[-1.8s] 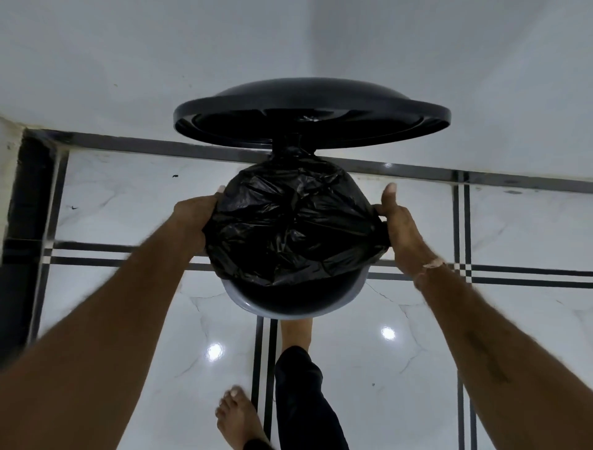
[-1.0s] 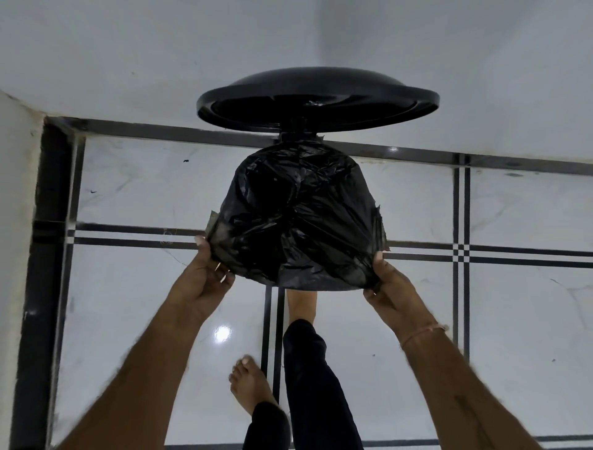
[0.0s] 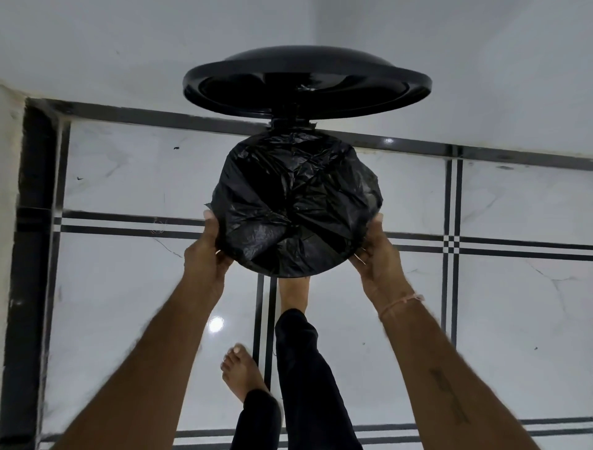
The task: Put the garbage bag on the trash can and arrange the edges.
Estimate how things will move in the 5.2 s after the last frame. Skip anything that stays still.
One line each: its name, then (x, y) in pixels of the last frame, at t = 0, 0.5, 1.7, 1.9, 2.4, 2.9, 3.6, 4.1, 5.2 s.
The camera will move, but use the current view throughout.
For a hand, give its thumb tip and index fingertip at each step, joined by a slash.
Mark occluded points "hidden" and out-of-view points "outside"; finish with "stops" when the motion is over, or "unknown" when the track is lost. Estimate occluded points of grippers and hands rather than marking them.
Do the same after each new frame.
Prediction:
left hand: (211, 212)/(230, 218) (212, 209)/(214, 199) (214, 176)/(219, 198) (214, 177)/(220, 198) (215, 177)/(221, 199) (215, 177)/(221, 200) (215, 178)/(219, 200) (251, 131)/(252, 150) (249, 127)/(248, 144)
right hand: (377, 215)/(352, 223) (371, 198)/(366, 198) (268, 189)/(268, 185) (246, 237)/(244, 233) (240, 200)/(234, 198) (275, 170)/(276, 170) (325, 188)/(331, 168) (331, 140)/(335, 138) (328, 147)/(324, 156)

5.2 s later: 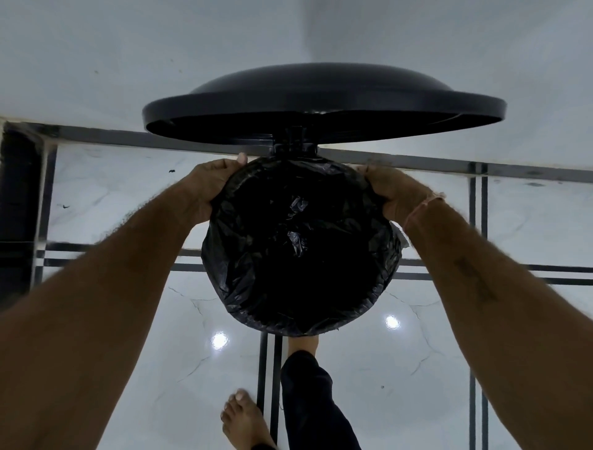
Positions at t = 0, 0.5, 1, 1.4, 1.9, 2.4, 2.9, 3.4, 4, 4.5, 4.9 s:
left hand: (250, 154)/(250, 174) (225, 177)/(248, 199) (174, 231)/(202, 250) (225, 293)/(238, 289) (266, 316)/(277, 316) (241, 307)/(256, 305) (214, 293)/(241, 289) (234, 279)/(242, 281) (219, 272)/(223, 275) (213, 252)/(217, 257) (207, 262)/(215, 263)
right hand: (343, 173)/(338, 184) (368, 180)/(350, 200) (400, 224)/(405, 234) (370, 290)/(358, 289) (343, 313)/(329, 316) (338, 315)/(334, 314) (382, 292)/(359, 299) (374, 282)/(366, 280) (378, 269)/(381, 274) (384, 241)/(374, 248) (386, 253)/(378, 255)

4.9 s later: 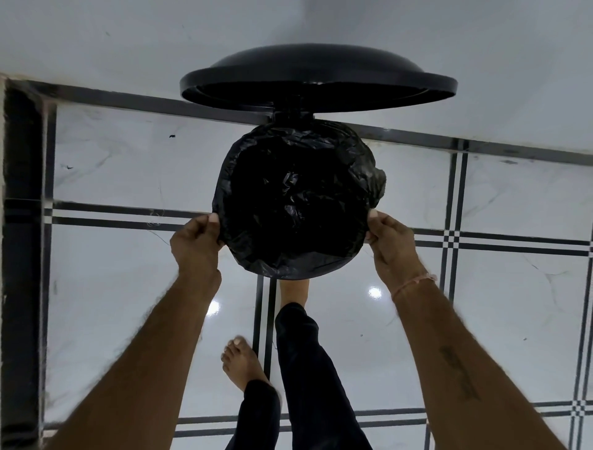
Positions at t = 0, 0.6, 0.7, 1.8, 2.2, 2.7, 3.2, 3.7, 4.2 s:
left hand: (215, 217)/(221, 218) (214, 212)/(215, 204) (211, 208)/(221, 200) (222, 151)/(235, 156) (244, 133)/(248, 139) (258, 127)/(259, 137) (249, 117)/(256, 134) (244, 133)/(259, 146) (222, 137)/(242, 146)
right hand: (369, 214)/(362, 215) (376, 192)/(364, 201) (374, 183)/(363, 198) (363, 159)/(356, 161) (345, 138)/(338, 146) (337, 132)/(332, 145) (342, 121)/(329, 143) (338, 133)/(329, 145) (339, 134)/(332, 146)

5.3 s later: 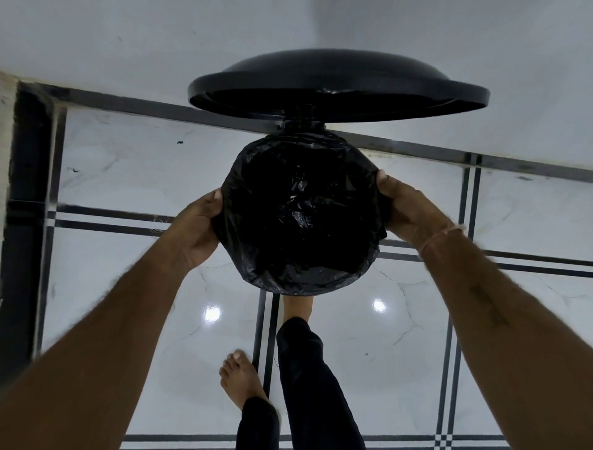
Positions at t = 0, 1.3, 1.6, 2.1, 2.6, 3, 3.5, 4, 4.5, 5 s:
left hand: (222, 196)/(242, 194) (215, 196)/(227, 212) (214, 195)/(226, 212) (216, 194)/(229, 210) (216, 193)/(233, 206) (209, 190)/(240, 194) (216, 210)/(213, 226) (217, 220)/(231, 236) (223, 237)/(239, 238) (211, 238)/(238, 242)
right hand: (376, 173)/(359, 180) (307, 214)/(312, 203) (326, 219)/(326, 198) (378, 192)/(370, 195) (377, 189)/(369, 197) (389, 189)/(364, 203) (380, 195)/(379, 205) (378, 189)/(359, 203) (380, 187)/(357, 201) (399, 184)/(366, 203)

